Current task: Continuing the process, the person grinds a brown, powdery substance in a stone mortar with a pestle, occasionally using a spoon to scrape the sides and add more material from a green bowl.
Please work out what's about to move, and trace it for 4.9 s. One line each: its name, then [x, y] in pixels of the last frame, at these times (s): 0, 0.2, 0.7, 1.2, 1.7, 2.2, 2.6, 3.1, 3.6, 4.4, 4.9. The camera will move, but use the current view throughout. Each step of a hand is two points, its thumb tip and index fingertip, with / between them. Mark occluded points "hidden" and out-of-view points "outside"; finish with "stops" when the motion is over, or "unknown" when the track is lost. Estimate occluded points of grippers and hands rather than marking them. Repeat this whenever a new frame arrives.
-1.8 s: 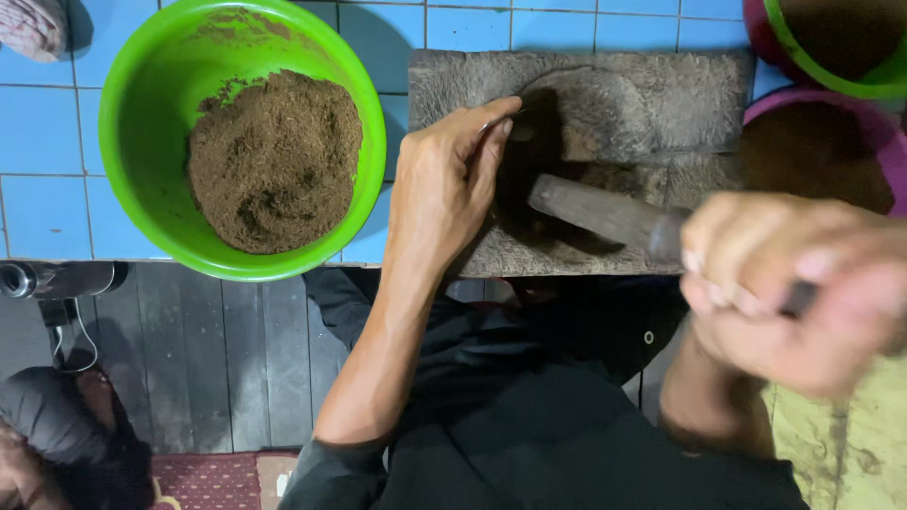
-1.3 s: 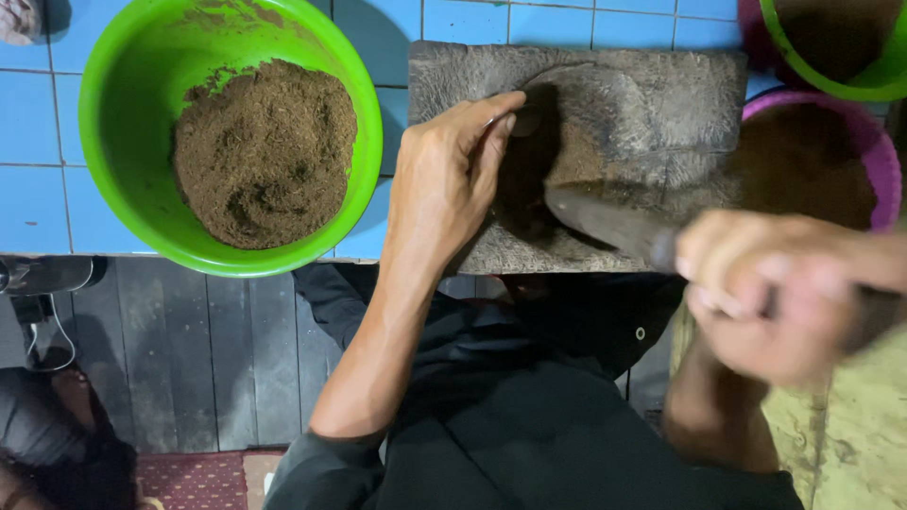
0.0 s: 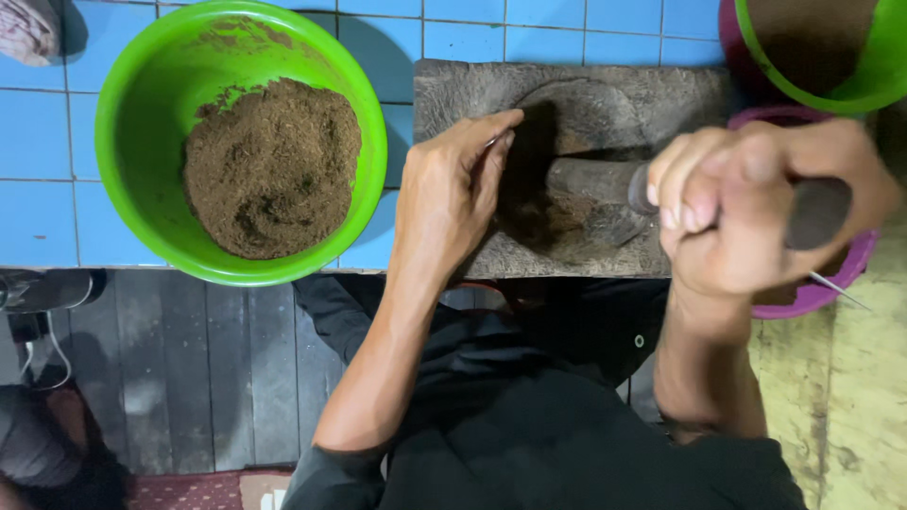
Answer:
long dark pestle: [645, 187] [630, 186] [680, 252] [731, 296] [709, 289] [719, 288] [715, 278] [713, 279] [712, 283] stops
small metal spoon: [496, 139] [498, 133] [505, 152] [570, 160] [569, 239] [584, 199] [599, 132] [580, 190] [560, 144] [595, 184] [595, 157]
left hand: [505, 138]/[522, 115] [508, 135]/[523, 113] [521, 138]/[541, 112] [561, 149]/[558, 167] [554, 218]/[575, 213] [565, 201]/[565, 216] [587, 143]/[583, 159] [579, 185]/[591, 185] [554, 145]/[570, 133] [551, 174]/[556, 196] [562, 149]/[552, 177]
right hand: [756, 154]/[729, 183] [732, 149]/[716, 173] [717, 290]/[750, 318] [735, 366]/[889, 399] [739, 354]/[829, 397] [887, 451]/[849, 381] [886, 415]/[818, 372] [878, 404]/[817, 367] [873, 412]/[817, 371] [875, 423]/[817, 376] [870, 420]/[814, 376]

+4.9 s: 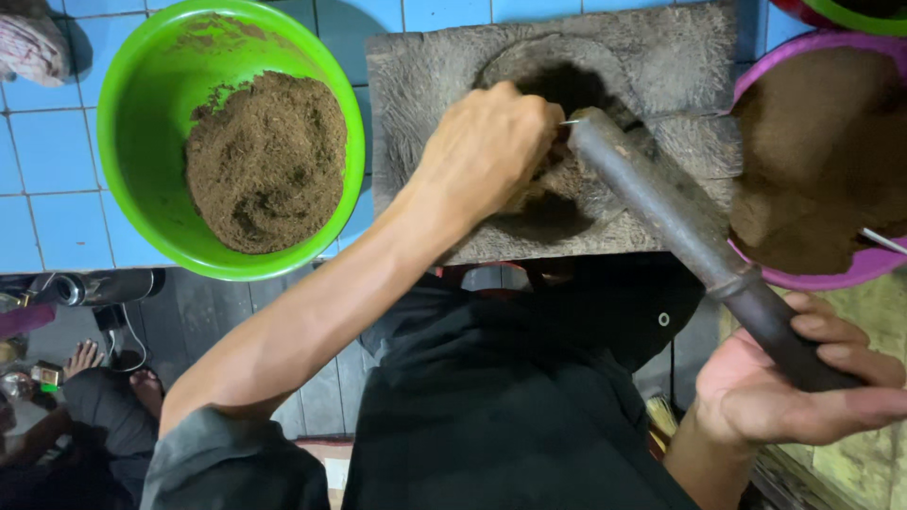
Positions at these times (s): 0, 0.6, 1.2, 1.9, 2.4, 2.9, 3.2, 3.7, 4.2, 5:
long dark pestle: [711, 258] [710, 260] [682, 205] [598, 150] [628, 202] [601, 179] [678, 208] [639, 198] [589, 151] [618, 151]
small metal spoon: [567, 122] [552, 146] [449, 106] [451, 121] [449, 123] [449, 127] [448, 128] [453, 120] [451, 123] [444, 128]
left hand: [530, 117]/[521, 149] [511, 154]/[533, 149] [444, 121]/[455, 91] [448, 129]/[461, 95] stops
right hand: [900, 415]/[839, 360] [892, 408]/[838, 362] [803, 230]/[796, 274] [684, 66]/[653, 158] [776, 189]/[723, 198] [685, 131]/[682, 165] [863, 243]/[795, 251] [752, 174]/[744, 204] [679, 113]/[708, 144] [757, 74]/[726, 143]

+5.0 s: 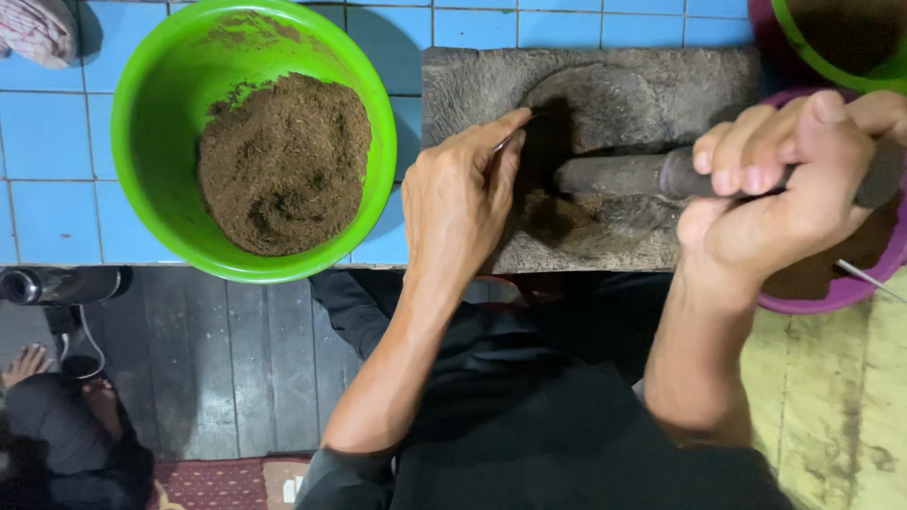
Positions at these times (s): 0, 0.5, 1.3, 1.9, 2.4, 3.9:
long dark pestle: [680, 173] [739, 220] [721, 227] [736, 215] [667, 215] [775, 299]
small metal spoon: [505, 142] [510, 138] [510, 141] [512, 135] [508, 145] [596, 226]
left hand: [516, 142]/[528, 115] [513, 144]/[524, 118] [514, 145]/[528, 118] [515, 141]/[529, 115] [515, 141]/[528, 114] [571, 212]/[596, 208]
right hand: [824, 113]/[785, 171] outside/[865, 282] [774, 298]/[819, 284] outside/[860, 258] [776, 203]/[759, 235] outside/[875, 411]

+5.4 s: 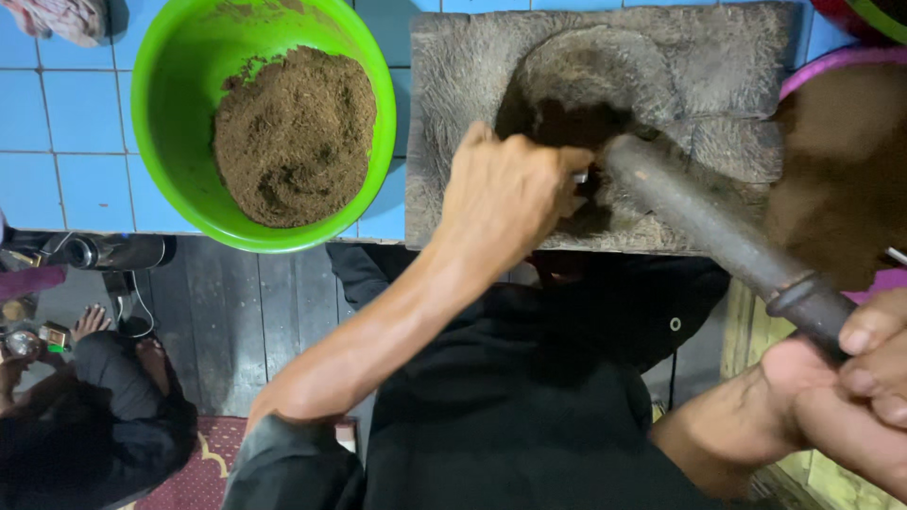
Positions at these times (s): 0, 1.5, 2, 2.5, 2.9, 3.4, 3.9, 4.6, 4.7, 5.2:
long dark pestle: [779, 283] [706, 173] [688, 212] [630, 131] [710, 218] [655, 186] [652, 145] [735, 195] [709, 189] [767, 245]
small metal spoon: [580, 177] [500, 123] [496, 128] [491, 120] [499, 126] [500, 121] [500, 120] [505, 127] [504, 132] [545, 143]
left hand: [555, 177]/[588, 156] [493, 134]/[515, 100] [488, 136]/[513, 99] [488, 135]/[508, 99] [492, 139]/[512, 100] [493, 136]/[515, 101] [496, 131]/[516, 101] [499, 138]/[524, 106] [505, 133]/[528, 100] [539, 137]/[565, 123]
right hand: outside/[880, 413] [778, 213]/[782, 244] [847, 242]/[818, 271] [710, 67]/[721, 100] [878, 274]/[841, 289] [734, 195]/[753, 214] [736, 135]/[738, 183] [888, 238]/[813, 258] [844, 193]/[818, 223] [770, 305]/[861, 328]

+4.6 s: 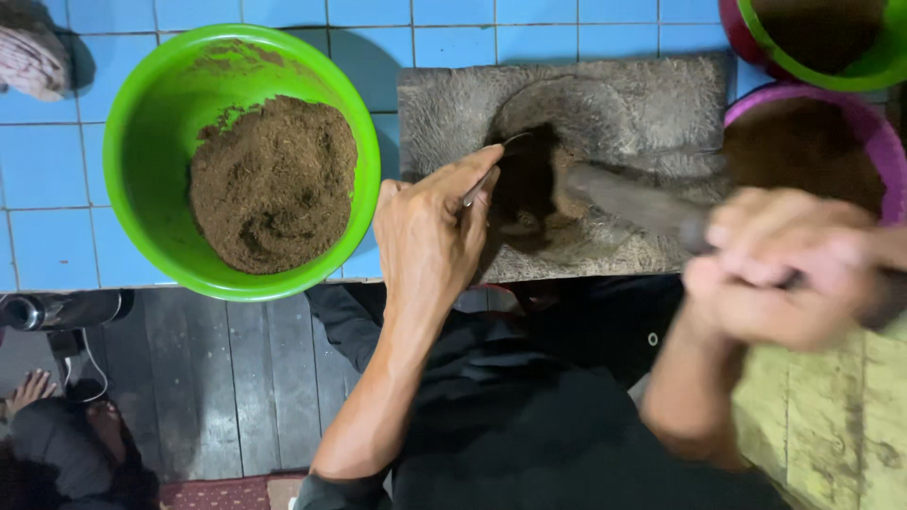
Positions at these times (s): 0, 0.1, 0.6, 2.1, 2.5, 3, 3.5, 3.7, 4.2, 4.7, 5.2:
long dark pestle: [697, 227] [674, 223] [728, 269] [650, 231] [722, 230] [665, 239] [620, 191] [639, 216] [627, 189] [699, 240] [640, 217]
small metal spoon: [486, 173] [485, 178] [522, 185] [490, 166] [484, 160] [483, 163] [481, 155] [481, 155] [487, 160] stops
left hand: [482, 183]/[503, 153] [486, 179]/[506, 148] [517, 180]/[539, 165] [494, 166]/[508, 143] [481, 167]/[503, 136] [483, 167]/[503, 137] [484, 163]/[501, 132] [487, 166]/[503, 138] stops
right hand: [828, 261]/[769, 279] [788, 224]/[769, 249] [737, 322]/[816, 339] [756, 243]/[755, 270] [886, 311]/[831, 298] [812, 233]/[774, 258] [697, 143]/[707, 169] [751, 203]/[738, 232] [666, 164]/[686, 188] [768, 272]/[795, 271] [724, 196]/[726, 222]

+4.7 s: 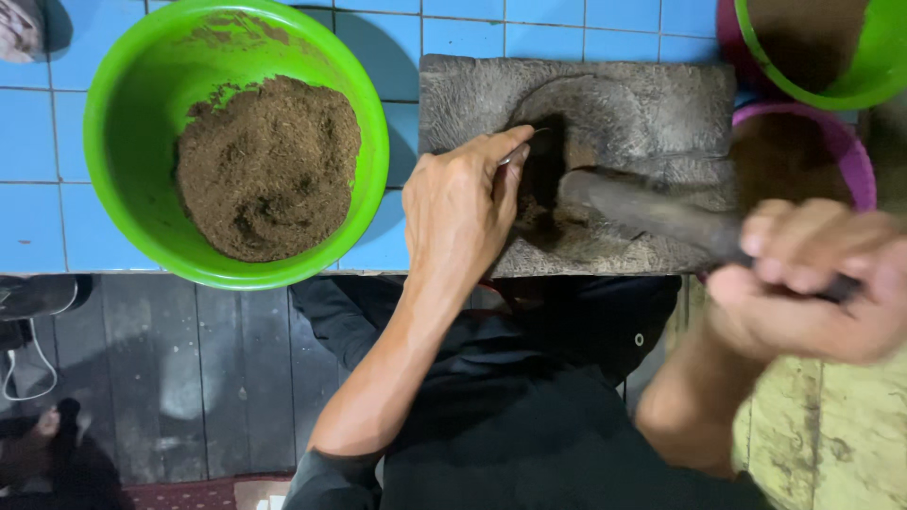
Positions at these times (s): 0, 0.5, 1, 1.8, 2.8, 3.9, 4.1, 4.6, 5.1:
long dark pestle: [720, 237] [666, 213] [674, 189] [780, 320] [773, 325] [756, 311] [756, 310] [755, 311] [749, 316]
small metal spoon: [513, 153] [514, 154] [510, 149] [611, 178] [605, 216] [591, 231] [599, 178] [574, 232] [577, 134]
left hand: [514, 157]/[529, 129] [516, 153]/[530, 128] [517, 151]/[529, 129] [577, 168]/[595, 174] [562, 197]/[566, 233] [566, 211]/[587, 209] [565, 204]/[562, 202] [541, 211]/[553, 239] [550, 129]/[553, 149]
right hand: [789, 268]/[810, 268] [751, 194]/[749, 220] [740, 170]/[757, 200] outside/[864, 427] [905, 499]/[861, 430] [888, 481]/[837, 413] [901, 490]/[842, 408] [872, 419]/[817, 401] [887, 467]/[826, 415]

